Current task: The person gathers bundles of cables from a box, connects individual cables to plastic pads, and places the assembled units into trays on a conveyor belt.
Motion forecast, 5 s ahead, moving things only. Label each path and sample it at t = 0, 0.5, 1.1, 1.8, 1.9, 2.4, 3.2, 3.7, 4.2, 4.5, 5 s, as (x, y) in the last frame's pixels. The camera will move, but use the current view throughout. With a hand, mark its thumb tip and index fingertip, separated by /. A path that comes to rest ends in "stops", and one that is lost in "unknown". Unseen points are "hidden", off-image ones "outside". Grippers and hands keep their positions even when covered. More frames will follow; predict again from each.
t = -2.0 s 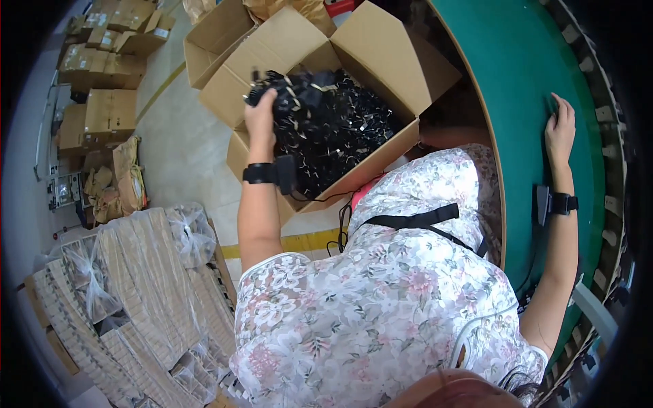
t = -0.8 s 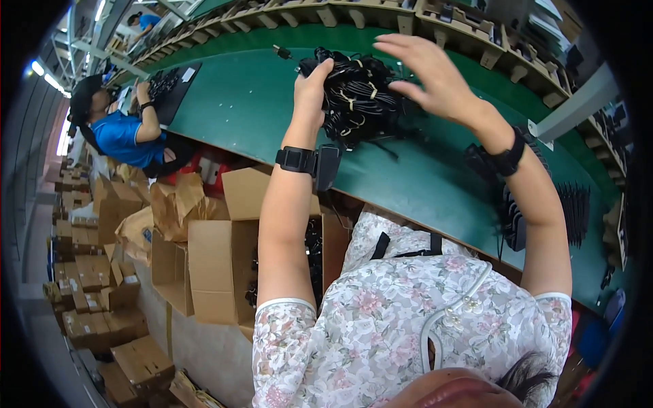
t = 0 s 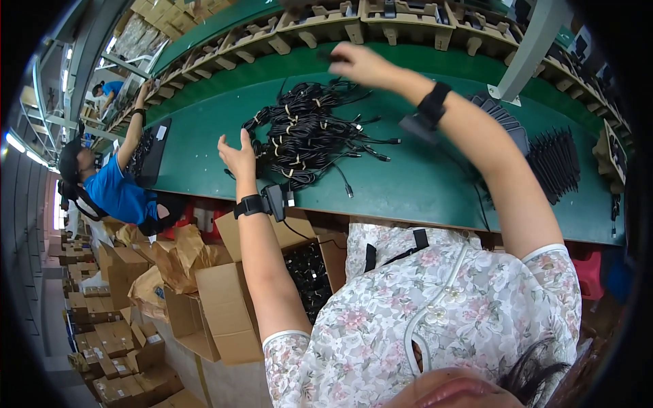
coiled black cable: (332, 57) (395, 47) (441, 85) (467, 103) (455, 140) outside hidden hidden hidden hidden hidden
fanned stack of black plastic pads: (505, 124) (505, 124) (505, 124) (505, 124) (505, 124) (505, 124) (505, 124) (505, 124) (505, 124) (505, 124) (475, 134)
black plastic pad: hidden hidden hidden hidden hidden hidden hidden hidden hidden (493, 179) (470, 166)
left hand: (246, 131)/(221, 137) (406, 95)/(368, 64) (421, 93)/(413, 63) (457, 100)/(470, 120) (459, 114)/(465, 137) (399, 117)/(394, 109) (385, 122)/(380, 111) (389, 121)/(385, 109) (380, 116)/(379, 107) (428, 151)/(432, 127) (438, 193)/(452, 153)
right hand: (331, 70)/(331, 61) (399, 30)/(380, 37) (441, 78)/(437, 80) (470, 96)/(464, 64) (464, 118)/(450, 84) (490, 9)/outside (495, 17)/(500, 20) (511, 23)/(516, 23) (467, 36)/(455, 20) (525, 167)/(521, 128) (471, 187)/(473, 144)

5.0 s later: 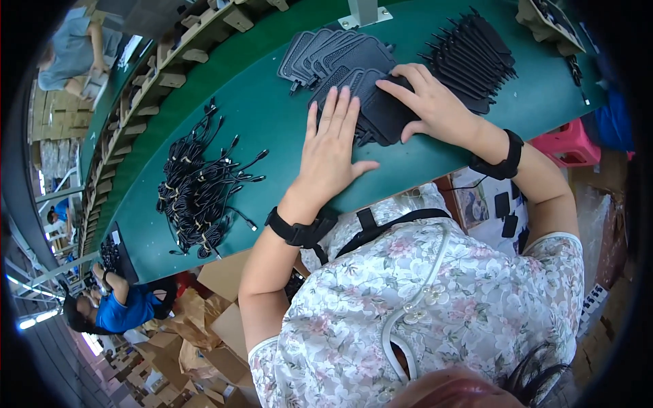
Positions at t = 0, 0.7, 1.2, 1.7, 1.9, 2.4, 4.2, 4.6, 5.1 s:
fanned stack of black plastic pads: (357, 87) (357, 71) (374, 84) (357, 91) stops
black plastic pad: (393, 110) outside hidden hidden hidden hidden hidden hidden hidden
black plastic pad: (293, 56) (293, 56) (293, 56) (293, 56) (290, 44) outside hidden hidden hidden
coiled black cable: hidden hidden hidden hidden hidden hidden (159, 103) (226, 14) outside
left hand: (373, 156)/(364, 106) (344, 99)/(316, 63) (344, 96)/(326, 70) (299, 71)/(276, 59) (299, 67)/(293, 68) (294, 32)/(287, 19) (161, 109)/(152, 103) (210, 34)/(197, 11) (303, 35)/(318, 22)
right hand: (410, 128)/(383, 82) outside unknown

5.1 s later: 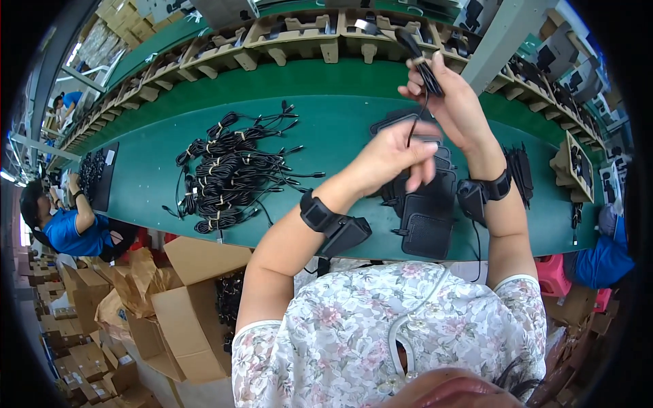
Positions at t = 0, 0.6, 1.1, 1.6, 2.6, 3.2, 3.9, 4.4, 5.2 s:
coiled black cable: (421, 65) (414, 99) (485, 13) (486, 7) hidden hidden hidden hidden hidden
black plastic pad: (392, 133) (392, 133) (392, 133) (392, 133) (392, 133) (392, 133) (387, 95) (493, 145) (458, 34)
coiled black cable: (221, 125) (221, 125) (221, 125) (221, 125) (221, 125) (221, 125) (221, 125) (221, 125) (208, 136)
left hand: (429, 139)/(430, 124) (386, 141)/(384, 128) (337, 165)/(332, 148) (329, 170)/(325, 152) (324, 171)/(323, 153) (328, 161)/(329, 149) (375, 104)/(370, 95) (398, 113)/(397, 95) (226, 143)/(221, 133)
right hand: (434, 58)/(414, 65) (422, 110)/(418, 97) (487, 16)/(484, 11) (488, 19)/(488, 15) (484, 20)/(492, 23) (426, 21)/(425, 21) (381, 78)/(374, 65) (496, 134)/(502, 118) (483, 48)/(479, 32)

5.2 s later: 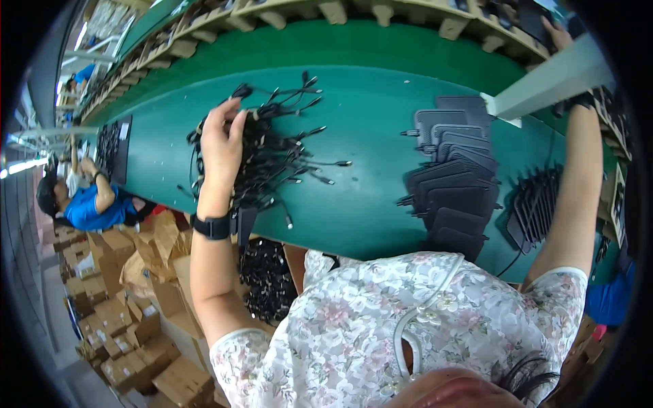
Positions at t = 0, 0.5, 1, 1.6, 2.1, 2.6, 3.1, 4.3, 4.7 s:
coiled black cable: (235, 99) (252, 83) (335, 58) (491, 155) (557, 145) (553, 28) (559, 42) hidden hidden
black plastic pad: (462, 107) (462, 107) (462, 107) (462, 107) (462, 107) (462, 107) (462, 107) (442, 107) (482, 44)
left hand: (255, 107)/(250, 95) (241, 84)/(238, 81) (323, 77)/(316, 59) (487, 179)/(490, 154) (461, 164)/(489, 142) (398, 131)/(401, 100) (413, 119)/(413, 95) (431, 92)/(424, 96) (486, 22)/(482, 9)
right hand: (560, 49)/(558, 31) (560, 56)/(562, 43) (505, 78)/(519, 42) (519, 151)/(517, 116) (559, 164)/(562, 143) (556, 32)/(554, 24) (562, 45)/(561, 40) (544, 52)/(537, 36) (504, 34)/(497, 35)

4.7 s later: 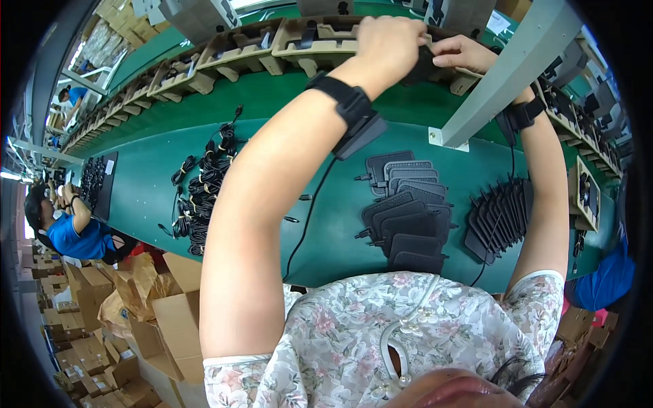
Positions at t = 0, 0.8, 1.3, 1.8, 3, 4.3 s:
black plastic pad: (418, 64) (458, 43) (457, 46) hidden hidden hidden
coiled black cable: hidden (210, 156) (219, 151) (349, 154) (463, 9) hidden
left hand: (418, 43)/(414, 33) (207, 149)/(202, 149) (228, 145)/(215, 148) (333, 150)/(330, 131) (288, 225)/(288, 213) (280, 241)/(287, 228)
right hand: (437, 52)/(432, 55) (470, 49)/(473, 48) (489, 47)/(489, 47) (414, 134)/(397, 96) (468, 13)/(473, 11) (457, 37)/(457, 35)

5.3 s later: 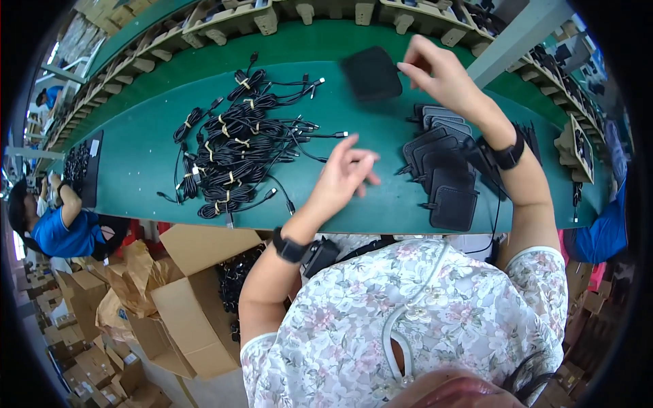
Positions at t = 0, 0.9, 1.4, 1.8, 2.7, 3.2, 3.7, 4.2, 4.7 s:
fanned stack of black plastic pads: (444, 165) (444, 165) (444, 165) (444, 165) (414, 169) (404, 171) (408, 165) stops
black plastic pad: (371, 74) (467, 1) hidden hidden hidden hidden hidden hidden hidden
coiled black cable: hidden hidden hidden hidden (248, 91) (255, 60) (324, 91) outside hidden
left hand: (363, 158)/(369, 149) (298, 201)/(287, 179) (301, 194)/(294, 177) (303, 188)/(300, 175) (427, 226)/(444, 218) (403, 210)/(408, 186) (324, 95)/(332, 85) (304, 145)/(294, 123) (302, 152)/(294, 129)
right hand: (402, 74)/(410, 67) outside outside (235, 106)/(234, 99) (245, 101)/(249, 88) (258, 70)/(262, 65) (325, 92)/(310, 74) outside (462, 1)/(465, 2)

